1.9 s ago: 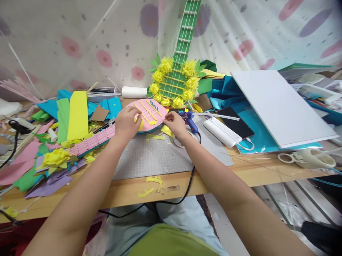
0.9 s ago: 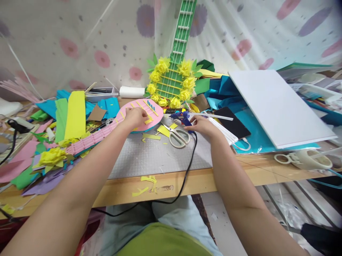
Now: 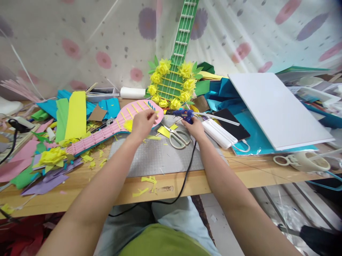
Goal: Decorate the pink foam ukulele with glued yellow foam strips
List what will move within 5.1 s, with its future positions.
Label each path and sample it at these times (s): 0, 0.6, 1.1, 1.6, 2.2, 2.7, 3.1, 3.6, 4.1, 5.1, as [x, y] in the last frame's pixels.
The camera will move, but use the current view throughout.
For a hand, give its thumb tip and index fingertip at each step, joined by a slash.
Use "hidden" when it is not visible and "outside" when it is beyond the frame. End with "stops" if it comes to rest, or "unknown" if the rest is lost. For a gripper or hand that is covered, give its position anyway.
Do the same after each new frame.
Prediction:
blue hot glue gun: [185, 114] [182, 120] [180, 123] [180, 123] [190, 116] [188, 118] [186, 117] stops
left hand: [156, 115]/[158, 117] [158, 129]/[158, 131] [158, 130]/[158, 131] [160, 129]/[159, 132] [159, 129]/[158, 130] [159, 128]/[156, 129] [160, 128]/[157, 129] [160, 128]/[157, 127] [114, 130]/[106, 125] [127, 133]/[121, 126]
right hand: [182, 120]/[184, 120] [177, 126]/[181, 130] [174, 129]/[178, 131] [173, 129]/[178, 131] [184, 120]/[187, 121] [181, 123]/[189, 121] [182, 121]/[187, 119] [181, 123]/[188, 120] stops

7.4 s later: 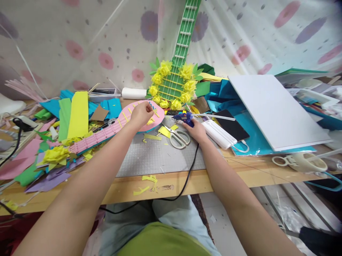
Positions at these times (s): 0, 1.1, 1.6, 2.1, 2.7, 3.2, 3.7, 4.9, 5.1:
blue hot glue gun: [185, 117] [183, 122] [182, 123] [182, 124] [188, 117] [186, 118] stops
thin yellow foam strip: [151, 107] [159, 130] [160, 130] [160, 129] [160, 127] [159, 125] [161, 131] [144, 117] [143, 118]
left hand: [153, 113]/[150, 111] [161, 131]/[155, 129] [162, 132]/[156, 129] [162, 131]/[155, 128] [164, 126]/[160, 126] [160, 124]/[157, 123] [161, 123]/[159, 123] [142, 123]/[143, 122] [140, 125]/[141, 124]
right hand: [182, 123]/[187, 121] [178, 128]/[183, 134] [177, 130]/[182, 134] [177, 130]/[182, 134] [184, 121]/[188, 121] [185, 124]/[195, 120] [161, 124]/[162, 124] [148, 113]/[147, 115] [147, 114]/[146, 115]

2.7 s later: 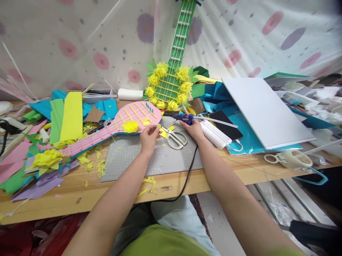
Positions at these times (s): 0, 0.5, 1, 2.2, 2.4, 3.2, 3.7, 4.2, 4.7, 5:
thin yellow foam strip: [158, 128] [156, 126] [159, 132] [141, 119] [140, 119] [135, 123] [135, 124] hidden hidden hidden
left hand: [161, 127]/[157, 127] [157, 125]/[154, 124] [159, 124]/[157, 124] [139, 124]/[140, 123] [137, 126]/[138, 126] [135, 131]/[138, 130] [134, 131]/[137, 130] [129, 129]/[131, 127] [113, 124]/[114, 120] [113, 127]/[113, 121]
right hand: [181, 122]/[184, 122] [182, 125]/[192, 121] [159, 125]/[160, 125] [145, 114]/[144, 116] [144, 115]/[142, 116] [137, 119]/[134, 121] [136, 120]/[133, 122] [137, 115]/[136, 116] [153, 108]/[153, 108] [146, 118]/[149, 118]

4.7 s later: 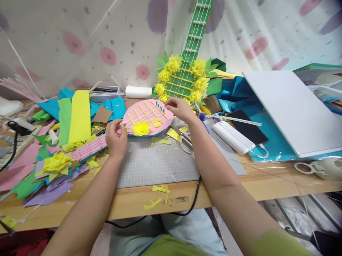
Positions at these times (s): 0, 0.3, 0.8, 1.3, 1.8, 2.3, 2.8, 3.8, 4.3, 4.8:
blue hot glue gun: [201, 118] [201, 118] [201, 118] [201, 118] [201, 118] [197, 118] [189, 125] [184, 128] [184, 128] [199, 117]
thin yellow foam strip: hidden hidden [159, 115] [173, 135] [165, 137] [161, 135] [160, 132] [158, 134] [159, 133] [161, 132]
left hand: [122, 126]/[123, 121] [122, 128]/[122, 122] [122, 129]/[120, 121] [175, 141]/[174, 133] [167, 138]/[166, 139] [164, 135]/[163, 136] [159, 134]/[159, 135] [159, 133]/[159, 135] stops
right hand: [165, 107]/[164, 107] [156, 118]/[159, 118] [159, 117]/[162, 116] [174, 137]/[177, 135] [195, 134]/[198, 136] [191, 122]/[196, 122] [183, 131]/[186, 134] [179, 134]/[183, 137] [179, 134]/[183, 136] [193, 121]/[195, 122]

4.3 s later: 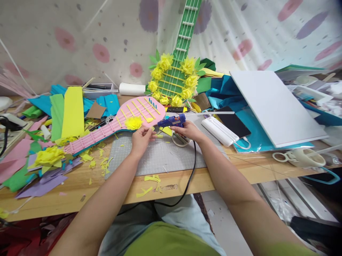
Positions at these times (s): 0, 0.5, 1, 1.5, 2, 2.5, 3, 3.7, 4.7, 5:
blue hot glue gun: [174, 122] [189, 113] stops
thin yellow foam strip: [151, 128] [153, 127] [153, 127] [165, 128] [164, 130] [163, 127] [143, 110] [142, 118] [139, 120] [139, 120]
left hand: [153, 129]/[153, 130] [154, 127]/[153, 129] [156, 131]/[153, 126] [164, 132]/[164, 113] [165, 134]/[165, 119] [162, 132]/[161, 122] [143, 111]/[143, 107] [137, 120]/[137, 121] stops
right hand: [170, 128]/[174, 130] [183, 117]/[186, 118] [182, 121]/[191, 117] [167, 131]/[169, 126] [166, 131]/[171, 127] [164, 131]/[165, 127] [164, 118]/[166, 119] [148, 117]/[148, 118] [144, 119]/[143, 120] [143, 119]/[143, 120]

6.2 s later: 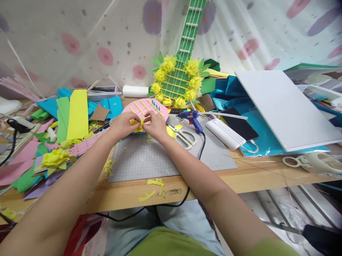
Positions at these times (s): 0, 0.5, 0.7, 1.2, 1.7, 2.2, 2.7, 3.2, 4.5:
small yellow foam piece: hidden [152, 122] [156, 121] [154, 120] [157, 113] [162, 138] [162, 134] stops
left hand: [140, 123]/[140, 124] [133, 114]/[137, 109] [152, 128]/[157, 125] [154, 139]/[159, 138] [154, 139]/[158, 137] [163, 134]/[159, 134] [164, 136]/[159, 134] [166, 137]/[159, 133] [163, 136]/[161, 136]
right hand: [145, 124]/[144, 117] [164, 115]/[159, 112] [158, 119]/[154, 117] [156, 120]/[152, 117] [157, 115]/[157, 111] [163, 137]/[164, 133] [162, 137]/[163, 131] [163, 136]/[164, 130] [170, 134]/[172, 131]

